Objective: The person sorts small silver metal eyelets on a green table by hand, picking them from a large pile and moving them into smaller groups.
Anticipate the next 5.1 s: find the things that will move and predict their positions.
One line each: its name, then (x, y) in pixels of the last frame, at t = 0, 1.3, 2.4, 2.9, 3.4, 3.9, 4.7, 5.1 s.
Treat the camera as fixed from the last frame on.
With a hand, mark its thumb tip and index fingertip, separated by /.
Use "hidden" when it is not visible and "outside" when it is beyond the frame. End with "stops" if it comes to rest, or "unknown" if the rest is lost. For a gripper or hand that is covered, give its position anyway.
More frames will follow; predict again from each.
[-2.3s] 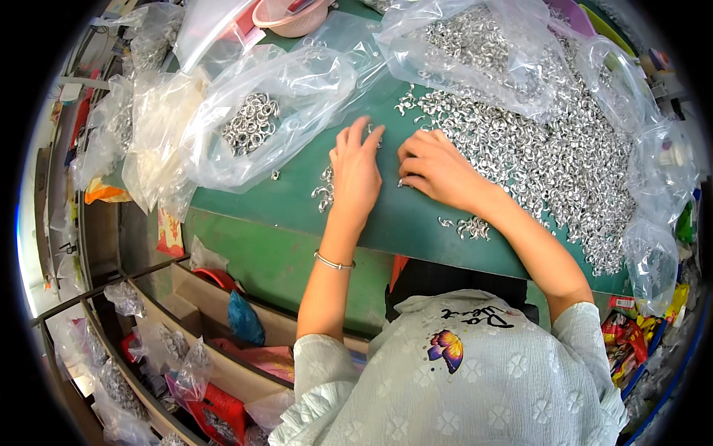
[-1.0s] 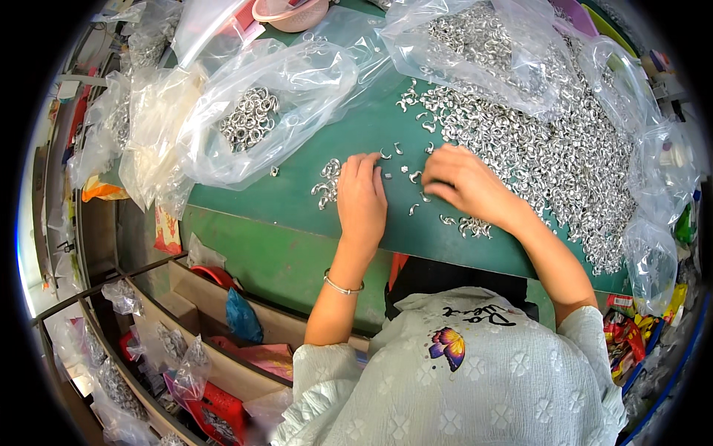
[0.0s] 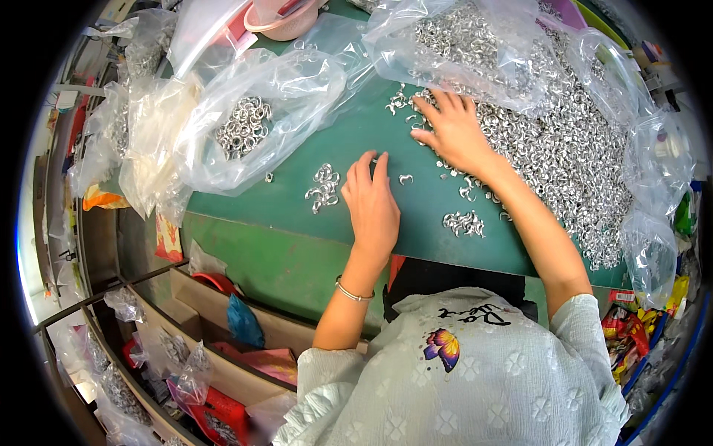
left hand: (386, 180)/(386, 156) (387, 158)/(388, 149) (390, 186)/(387, 173) (394, 197)/(392, 190) (396, 188)/(394, 175) (398, 176)/(398, 169) (429, 207)/(440, 192) (436, 212)/(448, 186)
right hand: (414, 133)/(419, 97) (429, 184)/(432, 181) (430, 178)/(429, 164) (444, 195)/(445, 188) (436, 168)/(435, 160) (430, 166)/(422, 149) (469, 197)/(467, 181) (476, 162)/(473, 146)

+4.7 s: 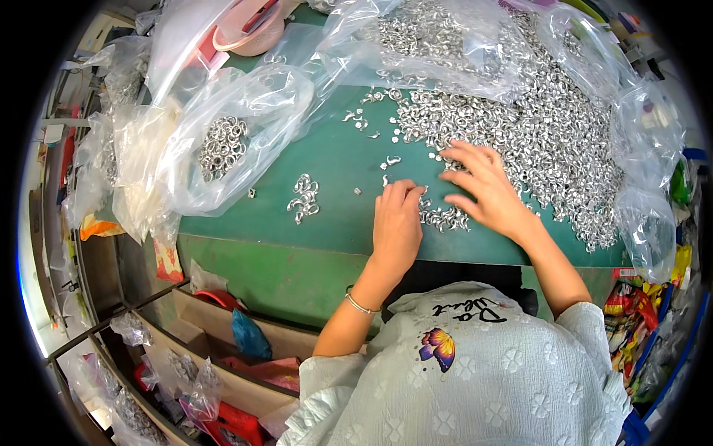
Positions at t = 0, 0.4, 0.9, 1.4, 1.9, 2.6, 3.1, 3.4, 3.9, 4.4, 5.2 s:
left hand: (413, 205)/(422, 189) (420, 209)/(429, 183) (406, 197)/(408, 172) (379, 182)/(379, 165) (382, 171)/(377, 147) (385, 178)/(380, 155) (389, 150)/(387, 139) (387, 155)/(388, 146) (383, 160)/(382, 154) (408, 206)/(404, 203) (402, 173)/(401, 155)
right hand: (452, 191)/(449, 175) (457, 155)/(452, 138) (437, 159)/(430, 140) (418, 177)/(405, 158) (410, 177)/(400, 168) (413, 133)/(419, 128) (417, 131)/(423, 125) (430, 123)/(434, 120) (426, 131)/(430, 122) (425, 149)/(417, 138) (432, 162)/(429, 150)

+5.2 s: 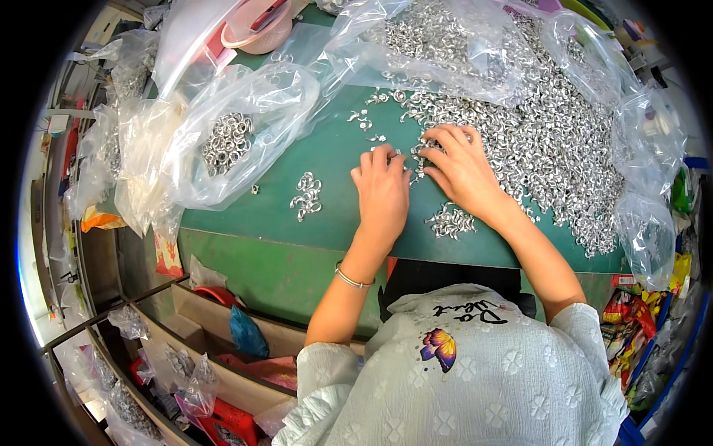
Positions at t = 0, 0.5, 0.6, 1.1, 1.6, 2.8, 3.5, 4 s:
bunch of small silver metal eyelets: hidden hidden hidden hidden (437, 131) (384, 134) (372, 139) (372, 139)
left hand: (404, 174)/(404, 157) (393, 180)/(389, 161) (406, 191)/(403, 172) (402, 184)/(400, 175) (393, 179)/(384, 157) (381, 175)/(376, 150) (392, 197)/(394, 181) (416, 219)/(424, 199)
right hand: (434, 165)/(431, 152) (428, 160)/(426, 155) (433, 173)/(433, 167) (429, 170)/(425, 163) (430, 166)/(430, 140) (412, 129)/(404, 125) (420, 199)/(419, 183) (446, 155)/(447, 152)

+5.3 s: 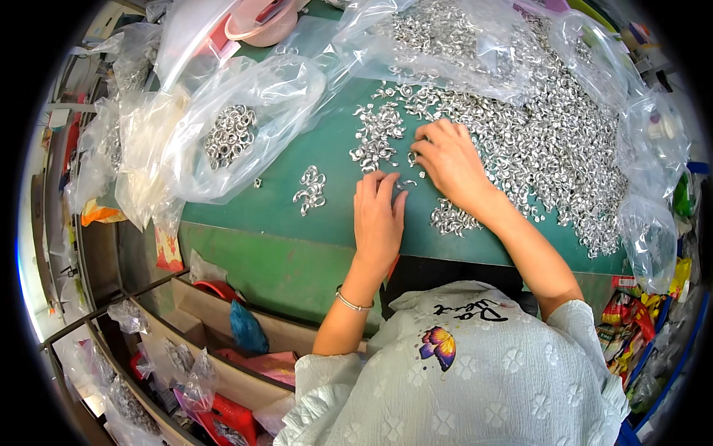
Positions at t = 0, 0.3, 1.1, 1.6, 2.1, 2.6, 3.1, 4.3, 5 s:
left hand: (402, 194)/(396, 176) (403, 195)/(399, 176) (420, 212)/(425, 188) (393, 178)/(389, 160) (376, 189)/(370, 167) (377, 192)/(374, 174) (375, 194)/(371, 172) (361, 187)/(357, 165) (378, 198)/(380, 184)
right hand: (421, 159)/(416, 150) (410, 171)/(409, 167) (420, 147)/(423, 135) (409, 160)/(407, 158) (413, 157)/(409, 150) (417, 165)/(413, 152) (417, 164)/(417, 159) (405, 199)/(399, 181) (411, 202)/(406, 193)

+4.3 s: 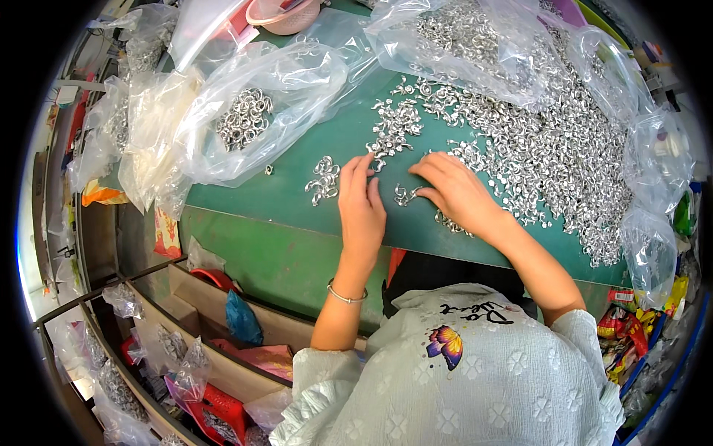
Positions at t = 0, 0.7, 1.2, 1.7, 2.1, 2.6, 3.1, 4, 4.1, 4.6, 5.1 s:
bunch of small silver metal eyelets: (394, 127) (394, 127) (394, 127) (394, 127) (394, 127) (394, 127) (394, 127) (426, 108) hidden hidden hidden
left hand: (374, 181)/(373, 158) (391, 193)/(394, 180) (394, 185)/(392, 177) (425, 198)/(422, 188) (388, 191)/(396, 167) (414, 205)/(406, 189) (380, 191)/(357, 173) (390, 169)/(385, 153) (392, 168)/(387, 150) (383, 161)/(376, 141) (408, 194)/(402, 181)
right hand: (417, 196)/(413, 178) (424, 200)/(419, 190) (425, 190)/(420, 177) (434, 173)/(431, 169) (432, 197)/(432, 192) (417, 178)/(419, 169) (443, 156)/(443, 145) (429, 132)/(424, 121) (446, 117)/(443, 106) (420, 152)/(419, 148) (403, 148)/(402, 142)

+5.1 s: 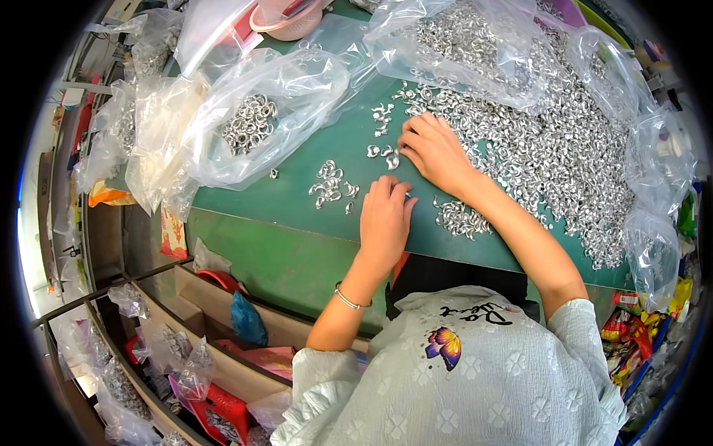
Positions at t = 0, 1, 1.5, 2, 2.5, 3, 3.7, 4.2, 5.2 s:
left hand: (410, 198)/(405, 184) (367, 205)/(354, 190) (436, 220)/(435, 209) (441, 230)/(450, 199) (443, 213)/(448, 186) (436, 172)/(436, 157) (443, 182)/(446, 169) (425, 189)/(429, 177) (437, 202)/(442, 192)
right hand: (406, 152)/(405, 146) (373, 184)/(372, 176) (432, 166)/(430, 159) (472, 180)/(470, 170) (455, 111)/(456, 101) (475, 179)/(478, 171) (476, 159)/(474, 148) (451, 193)/(448, 187) (461, 195)/(460, 186)

